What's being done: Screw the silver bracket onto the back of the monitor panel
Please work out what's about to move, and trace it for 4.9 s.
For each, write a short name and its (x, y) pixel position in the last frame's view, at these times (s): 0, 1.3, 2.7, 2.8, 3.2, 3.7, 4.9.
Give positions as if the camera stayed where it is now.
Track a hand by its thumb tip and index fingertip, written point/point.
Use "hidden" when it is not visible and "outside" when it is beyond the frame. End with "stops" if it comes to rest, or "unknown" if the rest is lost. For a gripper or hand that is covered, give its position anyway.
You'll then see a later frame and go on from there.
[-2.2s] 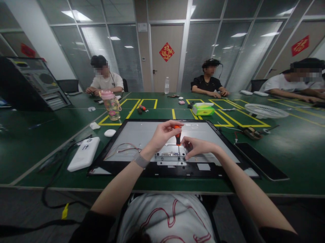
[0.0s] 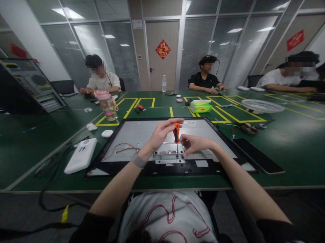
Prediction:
orange and black screwdriver: (176, 136) (165, 128) (161, 137) (162, 137) (163, 141) (163, 141) (161, 136)
left hand: (177, 126)/(183, 123) (166, 122)/(158, 113) (168, 129)/(163, 125) (169, 130)/(164, 125) (171, 136)/(164, 131) (168, 133)/(170, 136) (162, 123)/(169, 122)

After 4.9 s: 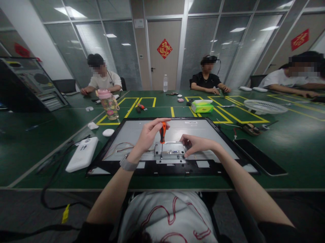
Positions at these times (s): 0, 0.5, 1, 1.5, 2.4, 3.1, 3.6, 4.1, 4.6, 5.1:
orange and black screwdriver: (162, 136) (156, 132) (141, 133) (138, 149) hidden hidden (140, 146) stops
silver metal bracket: (170, 153) (170, 153) (170, 153) (170, 152) (169, 147) (169, 147) (170, 151) stops
left hand: (163, 123)/(171, 121) (157, 124)/(158, 118) (141, 137)/(140, 135) (144, 140)/(141, 140) (156, 151)/(163, 138) (155, 150)/(162, 139) (156, 155)/(163, 144) (157, 158)/(162, 146) (157, 152)/(162, 150) (156, 159)/(161, 159)
right hand: (184, 158)/(182, 145) (184, 158)/(183, 145) (184, 158)/(183, 145) (184, 159)/(183, 145) (183, 150)/(181, 139) (181, 150)/(178, 139) (184, 157)/(182, 143) (185, 159)/(183, 144) (184, 157)/(180, 144) (192, 153)/(189, 146)

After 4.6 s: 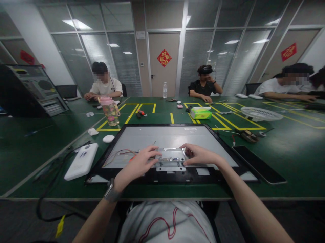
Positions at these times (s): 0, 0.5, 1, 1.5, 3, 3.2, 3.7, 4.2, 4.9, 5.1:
orange and black screwdriver: (134, 157) (134, 157) (134, 157) (134, 157) (134, 157) (144, 152) (175, 170) (203, 125) (193, 139) (192, 141)
left hand: (157, 159)/(162, 157) (156, 166)/(161, 167) (157, 168)/(163, 167) (159, 167)/(165, 167) (140, 159)/(145, 154) (139, 157)/(146, 152) (172, 185)/(182, 179) (151, 154)/(153, 147) (153, 158)/(157, 151) (154, 159)/(157, 151)
right hand: (184, 164)/(180, 151) (192, 161)/(189, 153) (192, 160)/(188, 157) (192, 161)/(188, 157) (192, 160)/(188, 157) (193, 159)/(189, 157) (173, 182)/(166, 171) (205, 125)/(211, 111) (189, 137)/(193, 128) (189, 138)/(193, 129)

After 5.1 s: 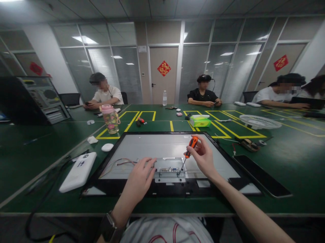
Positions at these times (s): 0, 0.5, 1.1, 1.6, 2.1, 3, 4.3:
orange and black screwdriver: (189, 151) (187, 152) (177, 153) (181, 151) (183, 152) (181, 151) (179, 153)
right hand: (188, 147)/(191, 137) (183, 152)/(187, 139) (176, 147)/(170, 143) (180, 142)/(177, 139) (181, 143)/(180, 142) (183, 140)/(178, 137) (182, 142)/(176, 140)

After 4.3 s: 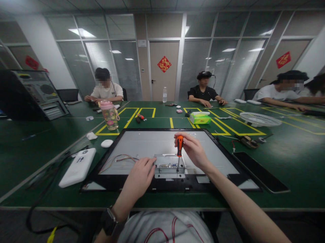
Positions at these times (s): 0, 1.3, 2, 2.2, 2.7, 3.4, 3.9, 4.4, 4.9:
right hand: (183, 138)/(177, 137) (184, 140)/(182, 141) (184, 138)/(178, 136) (186, 137)/(181, 138) (186, 134)/(182, 136) (185, 138)/(180, 136) (185, 138)/(179, 137) (186, 137)/(181, 136) (186, 135)/(181, 135)

